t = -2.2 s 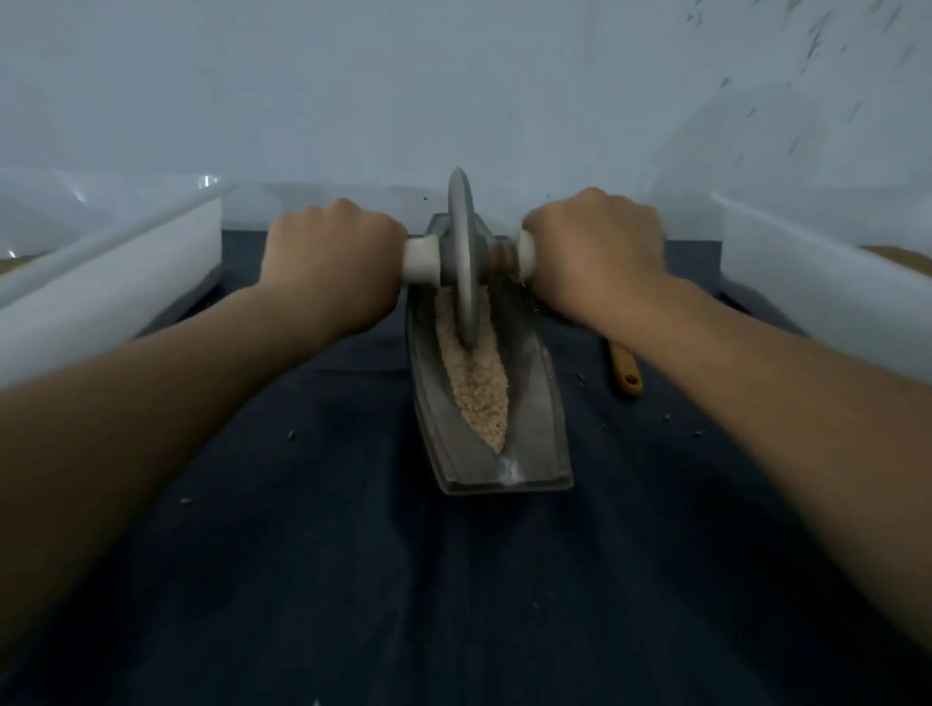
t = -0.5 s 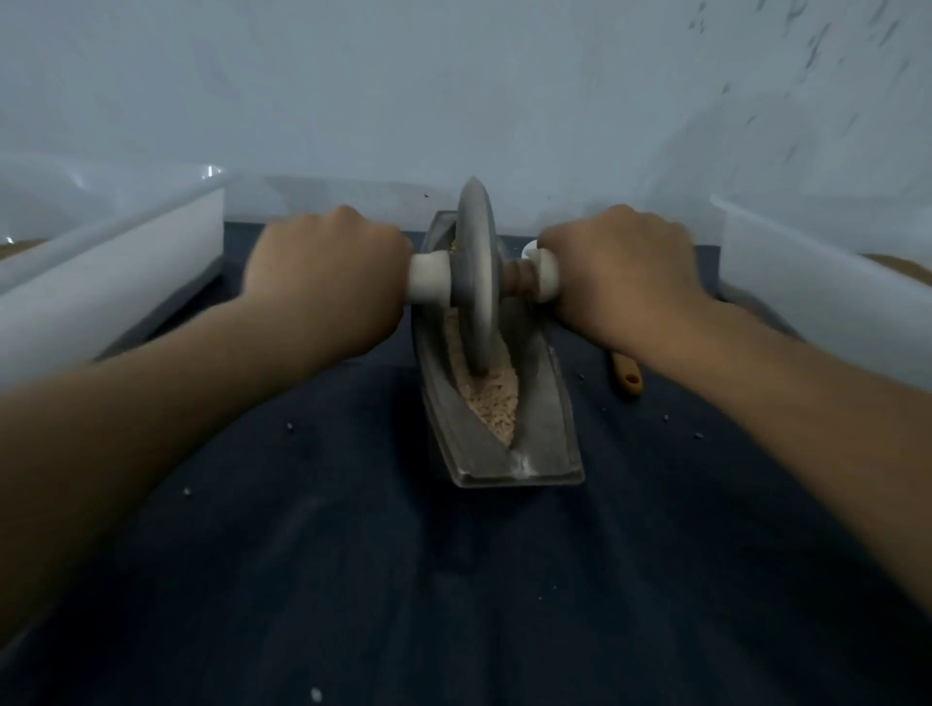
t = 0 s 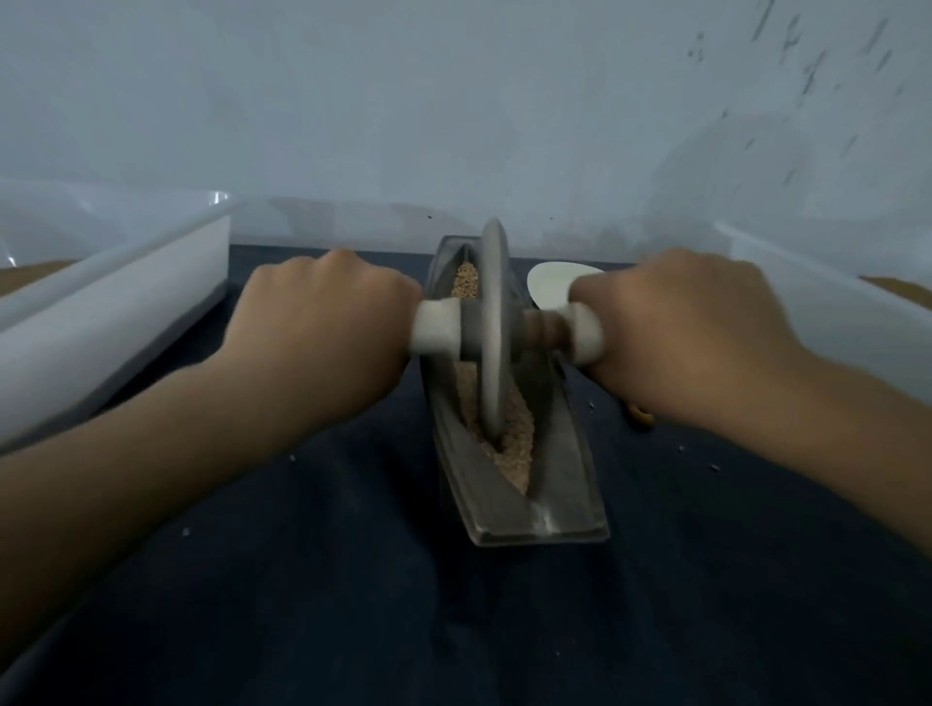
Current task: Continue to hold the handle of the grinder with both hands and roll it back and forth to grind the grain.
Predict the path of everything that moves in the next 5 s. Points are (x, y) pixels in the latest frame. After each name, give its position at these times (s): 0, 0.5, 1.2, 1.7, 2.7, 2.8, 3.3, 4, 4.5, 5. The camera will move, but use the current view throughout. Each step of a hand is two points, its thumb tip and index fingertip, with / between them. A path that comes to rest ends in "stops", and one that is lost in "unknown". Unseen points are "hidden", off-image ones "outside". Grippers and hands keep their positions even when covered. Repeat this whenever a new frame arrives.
metal grinding wheel with white handles: (494, 330) (512, 341) (498, 329) (517, 344) (495, 282) (492, 315) (479, 290) (511, 336) (488, 312) (480, 277)
left hand: (372, 326)/(370, 324) (367, 344)/(362, 332) (391, 331)/(382, 327) (369, 342)/(370, 329) (400, 264)/(402, 260) (389, 325)/(389, 314) (392, 281)/(391, 275) (362, 337)/(368, 328) (385, 301)/(379, 298) (392, 274)/(390, 270)
right hand: (603, 345)/(624, 326) (611, 356)/(619, 341) (599, 352)/(617, 336) (609, 362)/(638, 334) (553, 307)/(562, 304) (588, 344)/(611, 335) (557, 300)/(564, 296) (618, 368)/(600, 342) (569, 315)/(583, 312) (561, 296)/(563, 292)

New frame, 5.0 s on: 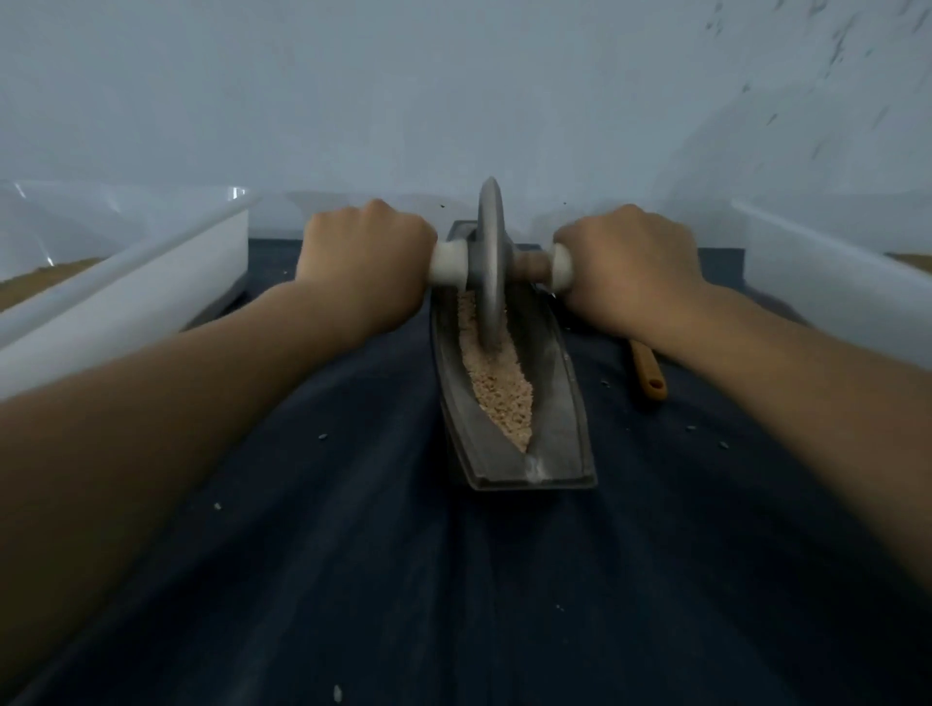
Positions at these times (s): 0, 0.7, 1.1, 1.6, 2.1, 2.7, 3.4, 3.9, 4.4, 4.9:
metal grinding wheel with white handles: (491, 263) (492, 301) (481, 260) (483, 255) (492, 277) (496, 270) (475, 254) (492, 261) (501, 291) (528, 331)
left hand: (404, 263)/(402, 259) (399, 304)/(389, 300) (407, 265)/(403, 260) (414, 267)/(406, 257) (400, 287)/(393, 288) (406, 280)/(401, 273) (413, 261)/(407, 259) (407, 271)/(405, 269) (401, 294)/(401, 288) (380, 333)/(383, 311)
right hand: (572, 280)/(575, 276) (597, 306)/(601, 299) (563, 263)/(563, 257) (565, 264)/(560, 258) (577, 291)/(586, 281) (576, 297)/(588, 287) (554, 259)/(552, 251) (561, 280)/(569, 278) (578, 309)/(594, 303) (622, 342)/(651, 320)

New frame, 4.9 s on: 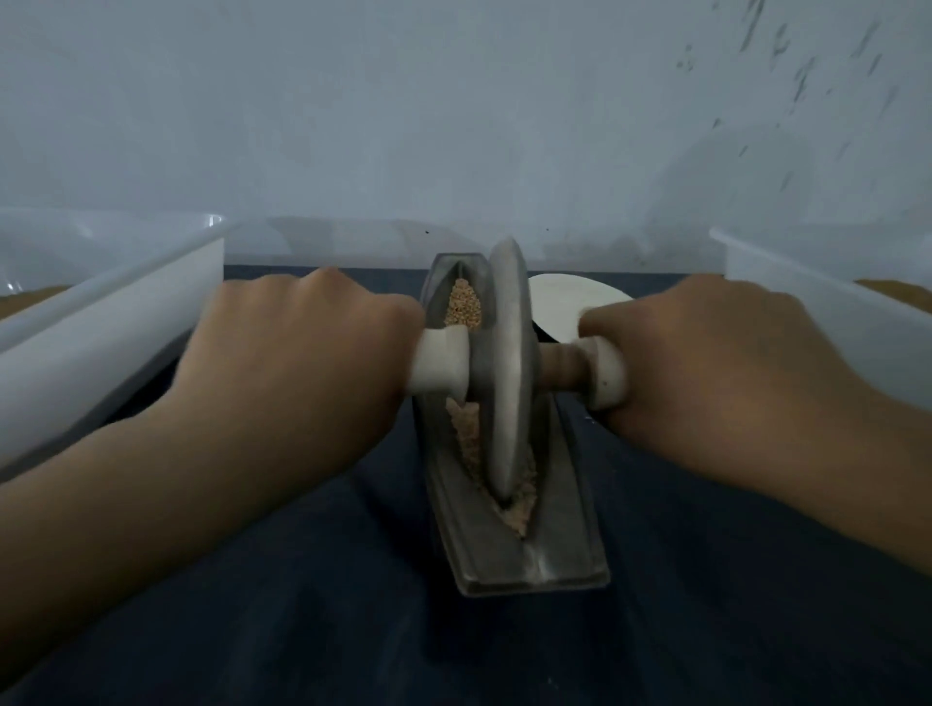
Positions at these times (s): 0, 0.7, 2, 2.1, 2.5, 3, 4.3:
metal grinding wheel with white handles: (508, 365) (478, 309) (474, 282) (477, 283) (480, 308) (495, 341) (468, 306)
left hand: (356, 367)/(358, 346) (384, 311)/(384, 308) (390, 286)/(384, 286) (399, 281)/(390, 274) (385, 306)/(383, 302) (373, 345)/(371, 337) (388, 312)/(384, 306)
right hand: (605, 375)/(632, 354) (551, 328)/(562, 326) (546, 292)/(541, 285) (542, 294)/(539, 290) (558, 325)/(561, 319) (594, 376)/(597, 356) (554, 319)/(558, 312)

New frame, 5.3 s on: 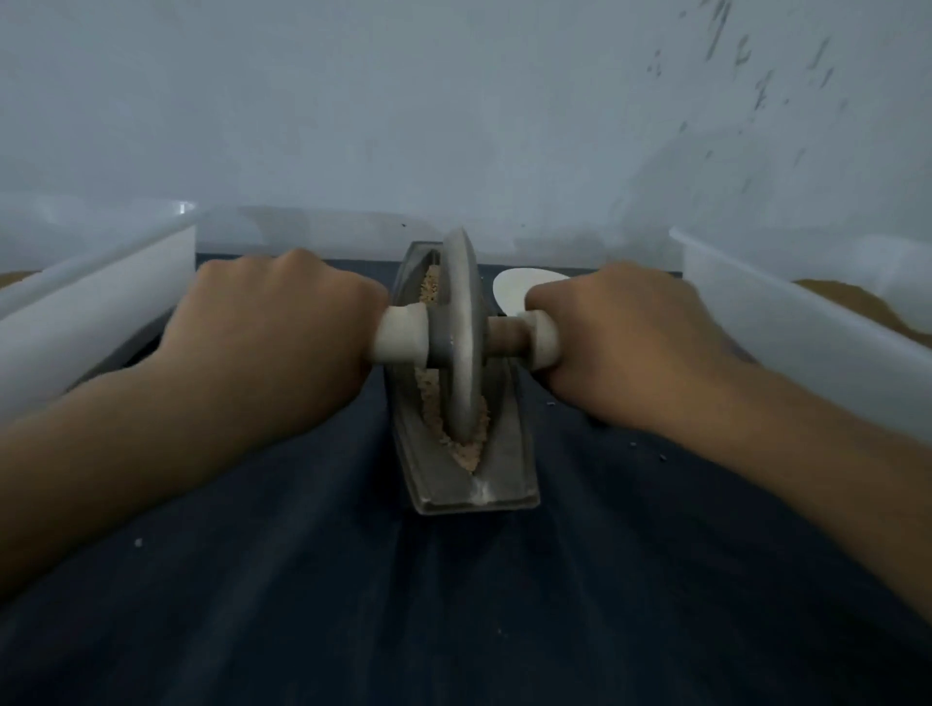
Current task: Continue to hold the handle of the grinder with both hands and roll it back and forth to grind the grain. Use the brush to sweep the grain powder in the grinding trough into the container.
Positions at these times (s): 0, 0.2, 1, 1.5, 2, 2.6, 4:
metal grinding wheel with white handles: (462, 335) (444, 304) (444, 269) (417, 243) (291, 273) (270, 298) (253, 304)
brush with orange handle: (586, 394) (586, 394) (586, 394) (586, 394) (582, 336) stops
left hand: (333, 345)/(326, 334) (354, 304)/(354, 305) (364, 274)/(358, 270) (362, 291)/(353, 294) (281, 320)/(243, 320) (263, 330)/(219, 333) (262, 334)/(189, 287)
right hand: (554, 357)/(575, 341) (525, 319)/(528, 308) (514, 274)/(519, 272) (527, 249)/(514, 151) (567, 346)/(597, 308) (571, 372)/(593, 327) (569, 369)/(588, 332)

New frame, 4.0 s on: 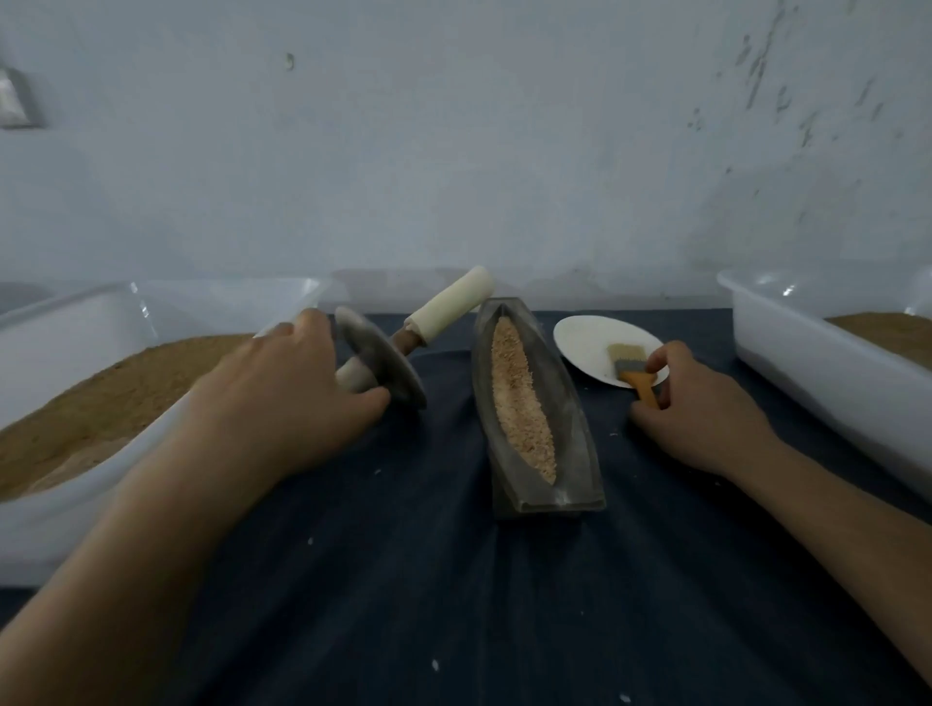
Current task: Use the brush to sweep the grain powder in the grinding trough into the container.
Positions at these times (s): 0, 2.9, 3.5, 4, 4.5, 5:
boat-shaped metal grinding trough: (529, 403) (24, 254) (36, 291) (9, 274) outside outside
brush with orange handle: (638, 378) (116, 28) outside outside outside outside
left hand: (395, 381)/(341, 348) outside/(21, 219) outside/(31, 242) outside/(3, 236) outside outside
right hand: (631, 404)/(647, 370) (304, 111)/(274, 82) (23, 107)/(10, 118) outside outside (64, 357)/(33, 387)

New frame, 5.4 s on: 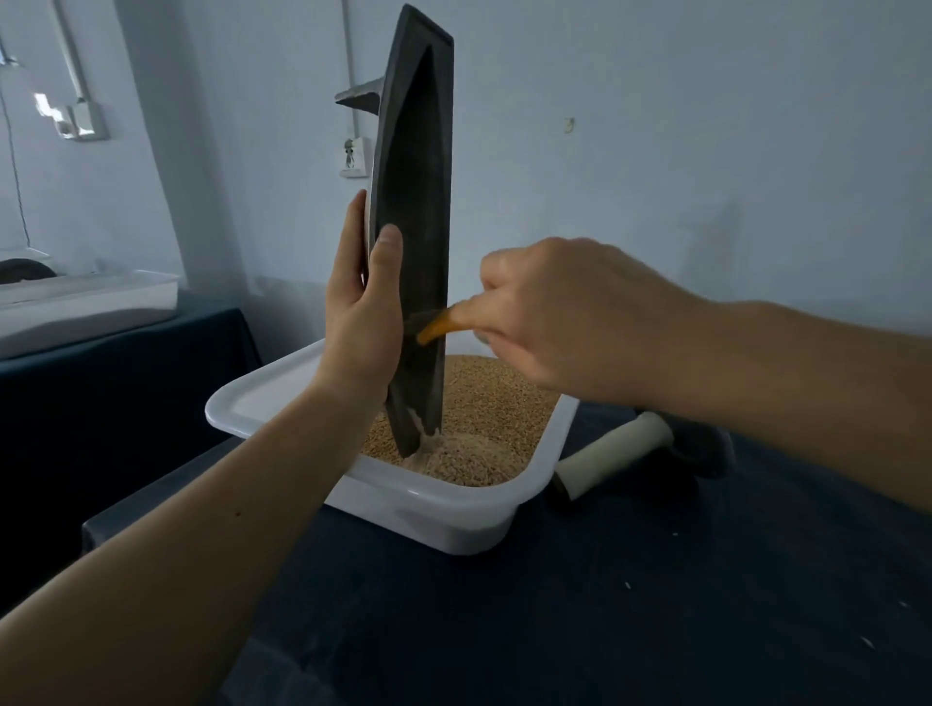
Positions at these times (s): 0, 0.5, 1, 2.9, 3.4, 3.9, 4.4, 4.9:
boat-shaped metal grinding trough: (417, 233) (410, 231) (410, 233) (370, 320) (592, 417) outside (899, 571) (888, 560)
brush with orange handle: (434, 329) (457, 354) (425, 335) outside outside outside outside outside
left hand: (391, 230)/(369, 198) (386, 229)/(360, 192) (384, 229)/(362, 188) (322, 246)/(325, 224) unknown
right hand: (475, 318)/(454, 319) (503, 351)/(462, 350) (463, 353)/(447, 343) outside outside outside outside outside

